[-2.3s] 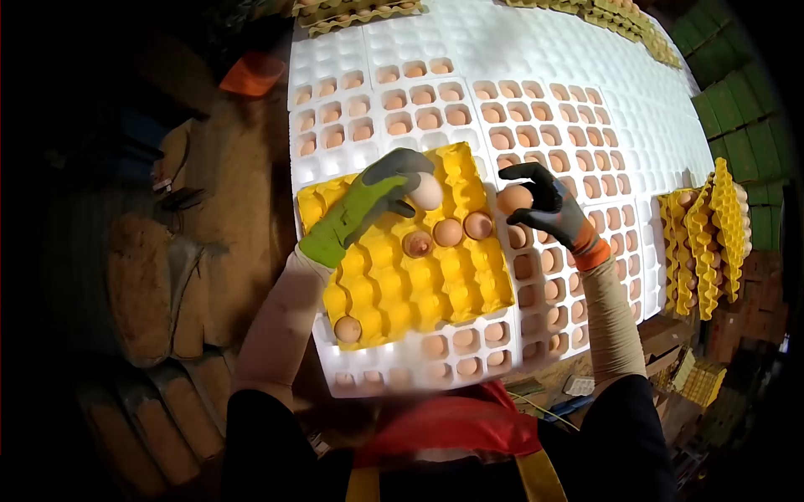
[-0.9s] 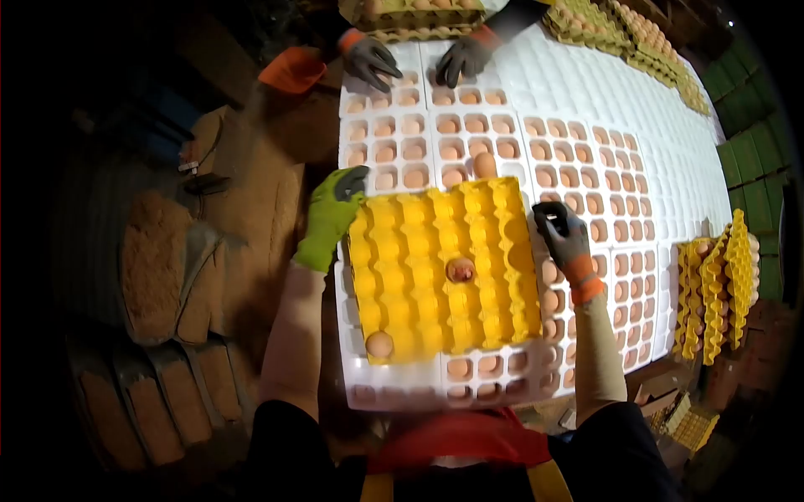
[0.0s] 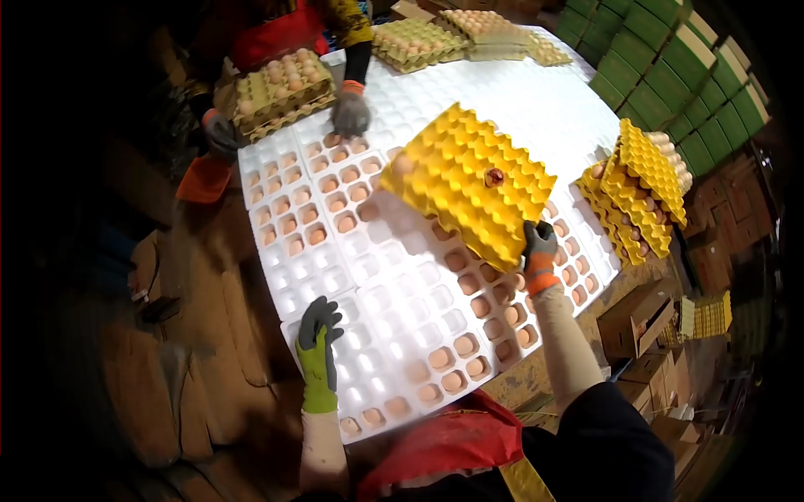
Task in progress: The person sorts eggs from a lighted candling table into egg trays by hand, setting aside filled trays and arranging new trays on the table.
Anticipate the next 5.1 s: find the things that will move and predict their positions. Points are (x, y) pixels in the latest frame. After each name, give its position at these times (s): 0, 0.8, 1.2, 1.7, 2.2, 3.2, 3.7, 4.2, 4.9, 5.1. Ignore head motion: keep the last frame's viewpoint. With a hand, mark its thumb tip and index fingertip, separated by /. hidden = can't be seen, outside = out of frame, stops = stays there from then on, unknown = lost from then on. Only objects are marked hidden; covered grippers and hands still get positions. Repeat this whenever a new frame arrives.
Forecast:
empty yellow egg tray: (651, 169) (662, 171) (658, 166) (694, 156) (681, 162) stops
yellow egg tray with a few eggs: (628, 207) (628, 207) (628, 207) (628, 207) (633, 198) (580, 104) (573, 115) stops
handful of brown and pale eggs: hidden hidden hidden hidden hidden hidden hidden (652, 239) (645, 228) (635, 212)
handful of brown eggs: hidden hidden hidden hidden hidden hidden hidden (655, 235) (666, 205) (647, 199)
left hand: (325, 319)/(324, 300) (433, 354)/(416, 335) (623, 263)/(621, 245) (629, 230)/(622, 224) (643, 224)/(634, 222) (579, 101)/(573, 98) (604, 146)/(597, 140) (656, 243)/(654, 238) (650, 225)/(634, 213) (640, 223)/(640, 202)
right hand: (526, 220)/(526, 220) (671, 217)/(686, 201) (680, 211)/(682, 198) (701, 189)/(704, 181) (677, 199)/(675, 190) (677, 214)/(675, 211) (673, 213)/(672, 207) (659, 242)/(654, 229) (670, 205)/(656, 194) (648, 210)/(643, 200)

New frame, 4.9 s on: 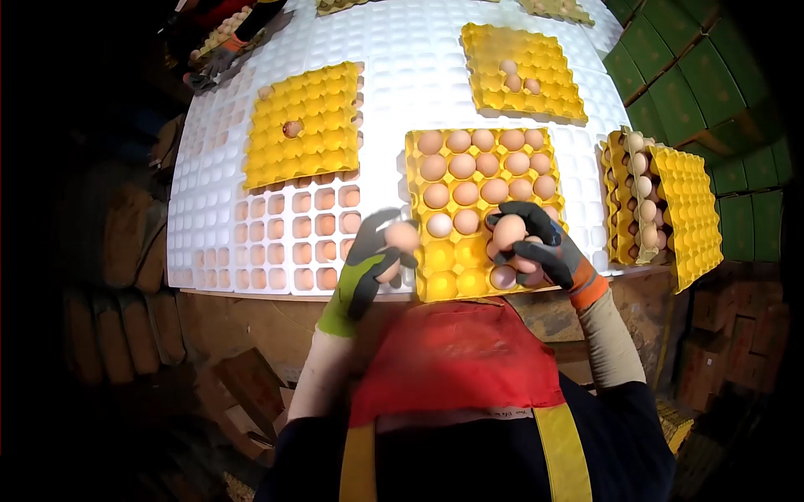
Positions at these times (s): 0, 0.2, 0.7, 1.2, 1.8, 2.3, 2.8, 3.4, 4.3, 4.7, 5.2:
yellow egg tray with a cracked egg: (304, 125) (304, 125) (304, 125) (304, 125) (304, 125) (304, 125) (303, 127) (328, 82) (388, 73) stops
handful of brown and pale eggs: (397, 247) (420, 217) (355, 240) (200, 251) hidden hidden hidden hidden hidden hidden hidden
handful of brown eggs: (511, 241) (490, 213) (446, 216) (230, 238) (215, 192) hidden hidden hidden hidden hidden hidden
left hand: (402, 249)/(402, 217) (437, 242)/(443, 207) (349, 241)/(357, 219) (206, 250)/(195, 243) (198, 217)/(196, 209) (218, 215)/(216, 201) (256, 157)/(251, 158) (270, 116)/(265, 110) (331, 86)/(326, 84) (384, 196)/(381, 180) (438, 224)/(420, 208)
right hand: (515, 246)/(504, 211) (478, 232)/(475, 209) (450, 226)/(444, 200) (231, 248)/(231, 226) (210, 192)/(211, 180) (203, 183)/(205, 173) (335, 142)/(355, 127) (381, 95)/(392, 78) (575, 151)/(580, 145) (567, 195)/(560, 194) (555, 209)/(560, 184)

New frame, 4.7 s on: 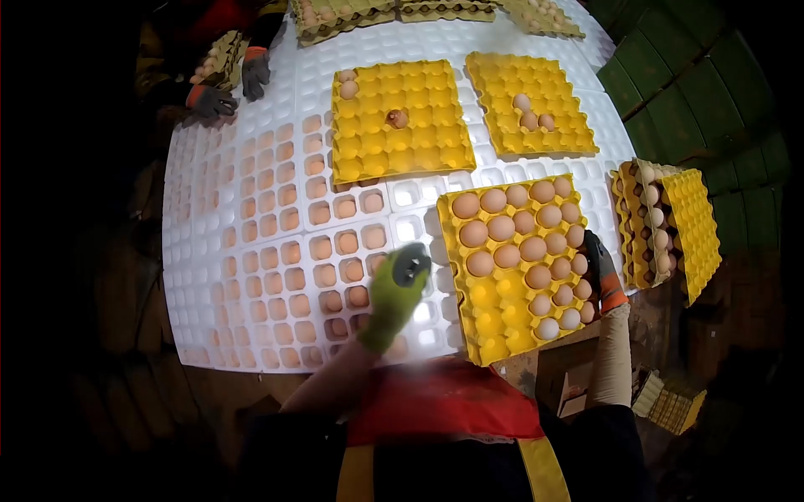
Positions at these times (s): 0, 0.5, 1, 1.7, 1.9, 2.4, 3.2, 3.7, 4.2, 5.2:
yellow plastic egg tray: (519, 265) (516, 265) (357, 279) (301, 271) stops
yellow egg tray full of brown eggs: (514, 272) (515, 273) (361, 286) hidden hidden hidden hidden hidden hidden hidden
white egg: (546, 329) (546, 329) (546, 329) (371, 332) (333, 329) (261, 333) hidden hidden (177, 240) (198, 255)
handful of brown eggs: hidden hidden (428, 349) (332, 336) (337, 333) (332, 300) (214, 269) (208, 199) hidden hidden
handful of brown eggs: hidden hidden (286, 320) (286, 320) (286, 320) (243, 311) (171, 251) (187, 216) hidden hidden
left hand: (425, 267)/(418, 250) (483, 290)/(458, 271) (304, 308)/(290, 289) (301, 359)/(294, 339) (293, 364)/(285, 342) (232, 327)/(243, 301) (175, 257)/(164, 248) (193, 227)/(195, 215) (169, 247)/(168, 232) (196, 272)/(193, 240)
right hand: (592, 238)/(582, 233) (584, 255)/(586, 229) (449, 269)/(441, 253) (328, 352)/(318, 327) (327, 356)/(319, 324) (317, 301)/(312, 276) (216, 279)/(211, 258) (211, 196)/(217, 182) (197, 221)/(197, 215) (211, 275)/(205, 262)

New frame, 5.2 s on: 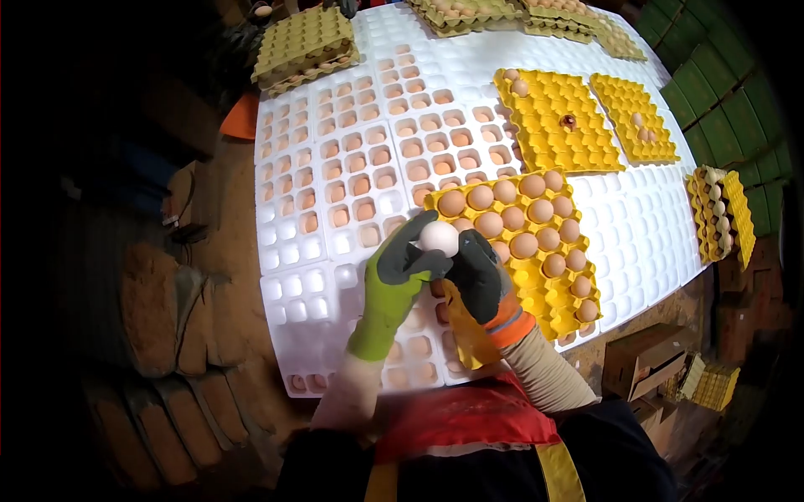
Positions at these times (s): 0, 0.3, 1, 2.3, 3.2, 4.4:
white egg: (438, 238) (470, 236) (627, 156) (642, 153) stops
handful of brown eggs: hidden hidden hidden (516, 250) (439, 221) (300, 292)
handful of brown eggs: hidden hidden hidden (593, 255) (513, 206) (328, 284)
left hand: (444, 262)/(431, 218) (454, 236)/(474, 233) (476, 267)/(468, 245) (517, 259)/(510, 232) (462, 238)/(459, 214) (291, 281)/(294, 262)
right hand: (449, 266)/(441, 250) (500, 257)/(489, 248) (643, 156)/(621, 160) (594, 268)/(594, 236) (521, 223)/(514, 213) (329, 299)/(325, 282)

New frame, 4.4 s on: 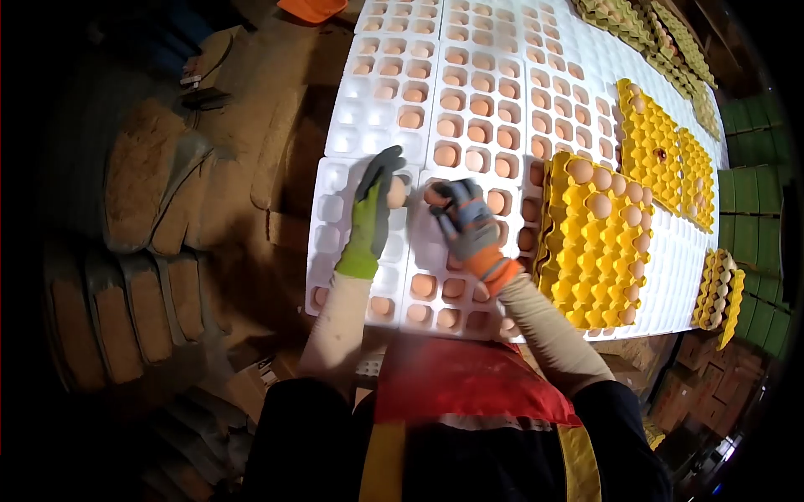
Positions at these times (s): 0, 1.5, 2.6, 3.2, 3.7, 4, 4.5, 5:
handful of brown eggs: hidden (663, 310) (677, 251) (630, 260) (384, 257) (383, 272) hidden hidden
handful of brown eggs: hidden (654, 289) (649, 225) (467, 241) (352, 259) (342, 271) hidden hidden
left hand: (391, 174)/(398, 154) (652, 287)/(660, 278) (656, 236)/(655, 205) (490, 249)/(467, 222) (367, 281)/(357, 257) (321, 285)/(310, 267) (331, 282)/(322, 255) (560, 217)/(576, 176)
right hand: (434, 213)/(435, 191) (666, 321)/(663, 301) (668, 254)/(675, 234) (633, 274)/(637, 245) (393, 266)/(381, 242) (386, 292)/(374, 270) (387, 234)/(375, 208) (601, 222)/(612, 192)

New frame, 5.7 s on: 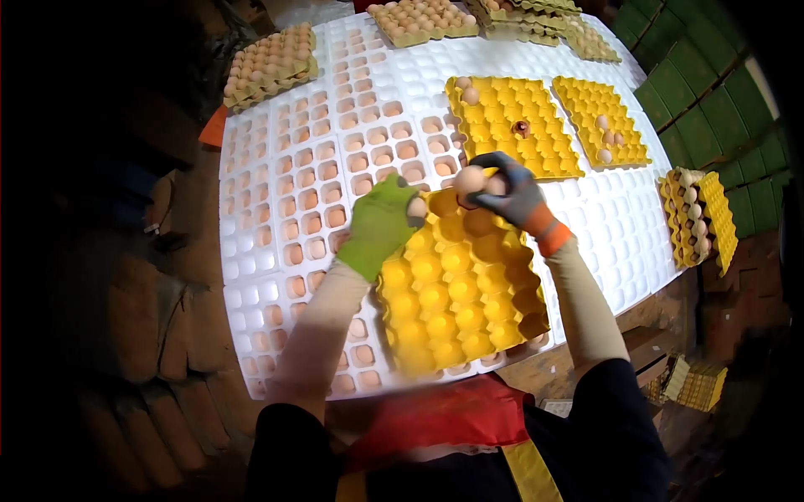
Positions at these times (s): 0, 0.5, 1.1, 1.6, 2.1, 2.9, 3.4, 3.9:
yellow plastic egg tray: (459, 279) (459, 279) (459, 279) (459, 279) (459, 279) (456, 272) (599, 258) (619, 260)
handful of brown eggs: (416, 207) (343, 260) (269, 317) (230, 351) (207, 333) hidden hidden hidden
handful of brown eggs: (479, 183) (519, 180) (330, 266) (248, 311) hidden hidden hidden hidden
left hand: (421, 217)/(419, 190) (470, 206)/(467, 182) (286, 328)/(274, 304) (238, 345)/(224, 335) (208, 324)/(209, 311) (285, 305)/(278, 286) (432, 296)/(431, 274) (408, 360)/(408, 340)
right hand: (473, 194)/(474, 166) (520, 180)/(515, 173) (327, 252)/(318, 254) (248, 316)/(237, 302) (241, 299)/(235, 292) (522, 322)/(552, 311) (651, 309)/(652, 297) (569, 277)/(570, 262)

